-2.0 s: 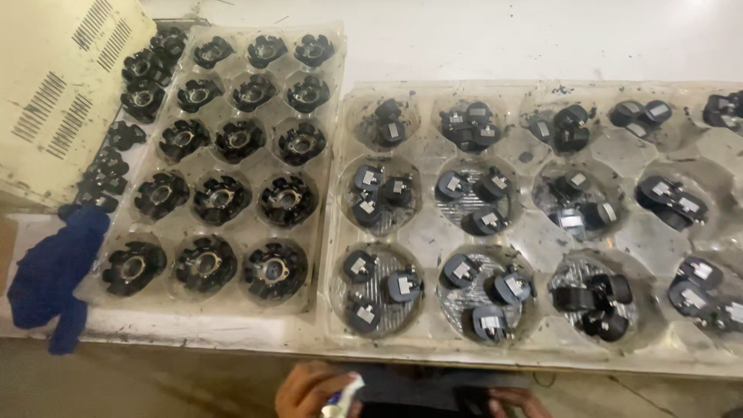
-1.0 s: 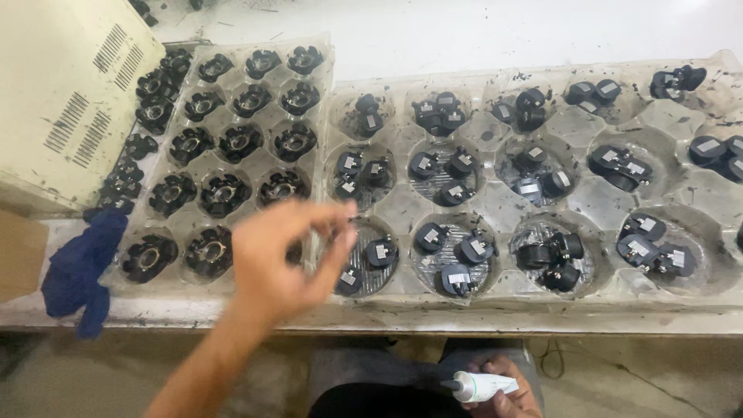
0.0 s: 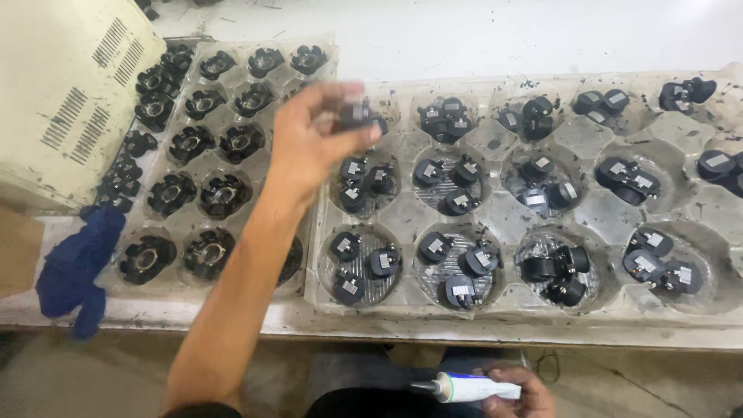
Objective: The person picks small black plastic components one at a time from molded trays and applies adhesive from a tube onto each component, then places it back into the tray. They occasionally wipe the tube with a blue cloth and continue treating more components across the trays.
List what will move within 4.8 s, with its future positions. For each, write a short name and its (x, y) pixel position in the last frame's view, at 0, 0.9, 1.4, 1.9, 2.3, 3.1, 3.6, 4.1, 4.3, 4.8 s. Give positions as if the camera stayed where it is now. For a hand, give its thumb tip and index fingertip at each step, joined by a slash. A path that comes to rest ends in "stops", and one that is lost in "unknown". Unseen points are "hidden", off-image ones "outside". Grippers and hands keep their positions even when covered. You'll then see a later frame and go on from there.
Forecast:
blue and white adhesive tube: (470, 388) (512, 355) (510, 359) (511, 360) (519, 364) (525, 363) (516, 359) (571, 372) (563, 368) (553, 366)
small black labeled component: (355, 114) (389, 294) (387, 296) (384, 292) (381, 295) (395, 320) (382, 315) (338, 100) (344, 105) (340, 107)
left hand: (370, 143)/(357, 103) (390, 313)/(380, 268) (390, 317)/(381, 267) (389, 317)/(380, 263) (392, 322)/(382, 268) (381, 340)/(404, 298) (373, 331)/(398, 294) (340, 115)/(336, 87) (330, 109)/(338, 95) (355, 122)/(374, 111)
right hand: (487, 398)/(495, 375) (532, 376)/(569, 378) (522, 393)/(550, 390) (532, 399)/(553, 384) (575, 411)/(570, 385) (549, 404)/(570, 397) (541, 396)/(557, 385) (594, 405)/(637, 398) (576, 407)/(621, 395) (562, 381)/(610, 394)

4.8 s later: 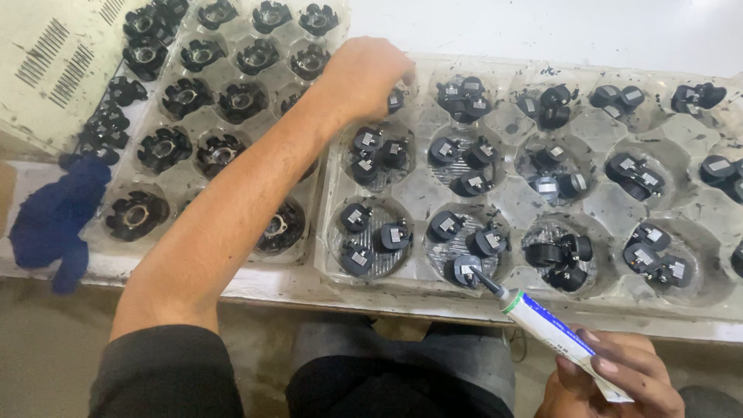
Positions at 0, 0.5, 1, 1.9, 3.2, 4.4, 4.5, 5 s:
blue and white adhesive tube: (554, 334) (541, 337) (547, 338) (527, 367) (519, 362) (525, 362) (523, 363) (569, 367)
small black labeled component: (394, 100) (401, 144) (413, 215) (418, 286) (420, 281) (428, 304) (423, 304) (384, 117)
left hand: (380, 92)/(401, 83) (384, 98)/(400, 94) (420, 240)/(414, 180) (430, 303)/(422, 256) (432, 302)/(424, 252) (415, 315)/(438, 284) (412, 312)/(437, 285) (386, 141)/(385, 100)
right hand: (560, 348)/(605, 360) (555, 356)/(599, 365) (562, 352)/(593, 360) (544, 379)/(567, 371) (565, 390)/(571, 368) (565, 396)/(568, 381) (555, 400)/(558, 381) (577, 398)/(623, 386)

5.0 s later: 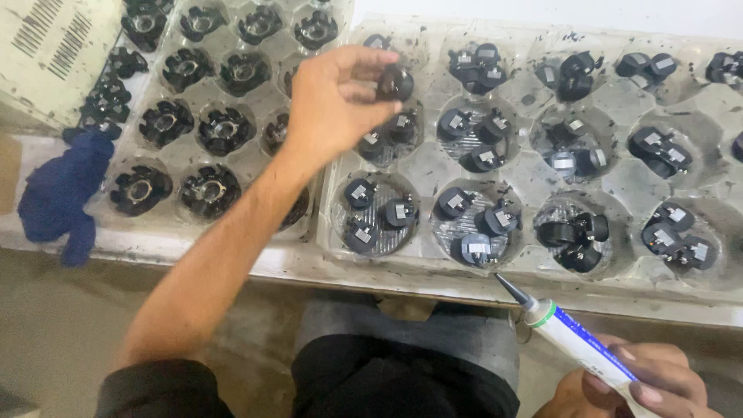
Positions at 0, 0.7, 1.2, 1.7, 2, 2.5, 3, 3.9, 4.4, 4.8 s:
blue and white adhesive tube: (580, 348) (566, 337) (563, 338) (572, 341) (581, 326) (547, 329) (523, 325) (529, 332) (546, 336) (541, 342)
small black labeled component: (395, 84) (395, 63) (394, 66) stops
small black labeled component: (463, 63) (463, 63) (469, 56) (469, 7) (428, 142) (427, 249) (428, 250) (429, 251) (437, 268) (444, 275)
left hand: (397, 110)/(396, 66) (382, 79)/(403, 55) (450, 54)/(470, 38) (470, 31)/(472, 10) (438, 167)/(436, 126) (437, 268)/(427, 223) (433, 272)/(433, 219) (436, 275)/(434, 221) (446, 289)/(443, 238) (441, 295)/(452, 251)
right hand: (587, 378)/(638, 368) (573, 356)/(618, 356) (580, 347)/(626, 362) (578, 354)/(618, 356) (590, 343)/(622, 356) (550, 343)/(604, 346) (535, 329)/(581, 351) (556, 368)/(571, 362) (591, 369)/(595, 346) (582, 370)/(593, 349)

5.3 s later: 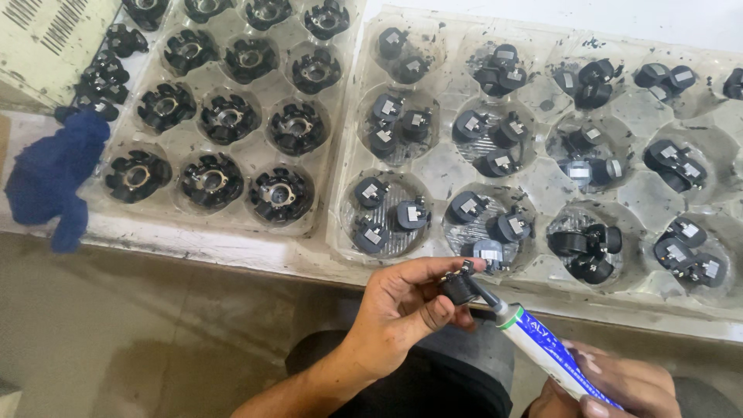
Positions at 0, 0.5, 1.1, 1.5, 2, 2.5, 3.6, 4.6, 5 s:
blue and white adhesive tube: (548, 353) (571, 351) (586, 359) (588, 355) (581, 346) (596, 345) (541, 346) (534, 348) (535, 353)
small black labeled component: (459, 286) (451, 278) (438, 21) (434, 47) hidden hidden (421, 46) stops
small black labeled component: (488, 79) (488, 79) (488, 79) (488, 79) (488, 79) (517, 56) (443, 266) stops
left hand: (451, 302)/(467, 264) (450, 292)/(460, 246) (442, 36)/(415, 16) (438, 55)/(406, 26) (487, 70)/(480, 40) (532, 69)/(506, 62) (441, 283)/(450, 234) stops
right hand: (587, 400)/(580, 360) (612, 368)/(633, 361) (602, 364)/(651, 378) (604, 360)/(646, 386) (589, 355)/(632, 366) (621, 356)/(652, 371) (547, 352)/(602, 372) (568, 391)/(575, 385) (578, 399)/(578, 359)

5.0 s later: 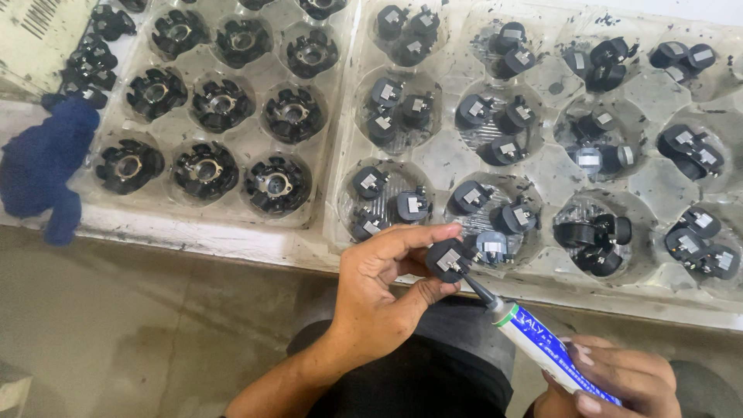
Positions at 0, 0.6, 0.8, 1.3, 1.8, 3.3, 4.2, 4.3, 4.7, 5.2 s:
blue and white adhesive tube: (541, 347) (559, 363) (550, 354) (548, 352) (591, 363) (570, 336) (561, 347) (559, 347) (545, 347) (533, 338)
small black labeled component: (448, 260) (465, 298) (462, 297) (457, 291) (461, 258) hidden (478, 46) stops
small black labeled component: (511, 36) (511, 36) (511, 36) (511, 36) (511, 36) hidden (436, 259) (446, 257) stops
left hand: (452, 285)/(454, 232) (461, 320)/(474, 269) (456, 317)/(468, 270) (448, 308)/(465, 268) (461, 271)/(461, 220) (535, 17)/outside (456, 281)/(451, 244) (456, 282)/(453, 241) (449, 282)/(450, 238) (445, 284)/(449, 232)
right hand: (584, 393)/(585, 354) (580, 369)/(604, 360) (596, 396)/(599, 371) (579, 387)/(590, 380) (597, 366)/(640, 391) (576, 341)/(621, 362) (616, 356)/(596, 335) (611, 362)/(598, 339) (539, 346)/(593, 377) (562, 373)/(570, 368)

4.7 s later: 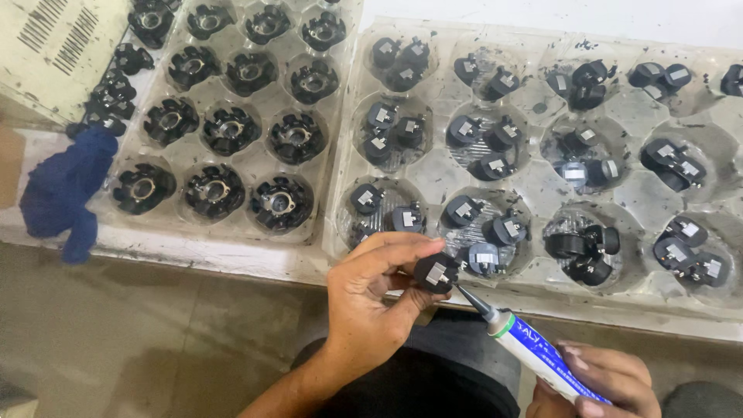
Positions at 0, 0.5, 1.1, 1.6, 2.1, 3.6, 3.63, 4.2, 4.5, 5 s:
blue and white adhesive tube: (539, 354) (528, 346) (532, 347) (555, 363) (545, 352) (600, 376) (598, 374) (583, 348) (568, 337) (574, 329)
small black labeled component: (437, 273) (433, 269) (430, 267) (442, 286) (448, 295) (500, 19) (502, 19) (492, 55) (494, 51) hidden
left hand: (440, 289)/(438, 246) (436, 290)/(437, 241) (434, 290)/(434, 239) (449, 309)/(447, 256) (442, 316)/(451, 271) (481, 29)/(511, 11) (481, 27)/(511, 13) (481, 35)/(503, 49) (482, 34)/(491, 46) (512, 64)/(539, 57)
right hand: (534, 354)/(585, 382) (557, 381)/(564, 375) (566, 384)/(570, 366) (579, 381)/(599, 354) (589, 389)/(594, 368) (613, 390)/(663, 410) (610, 390)/(658, 413) (600, 369)/(635, 375) (607, 358)/(597, 342) (589, 344)/(622, 346)

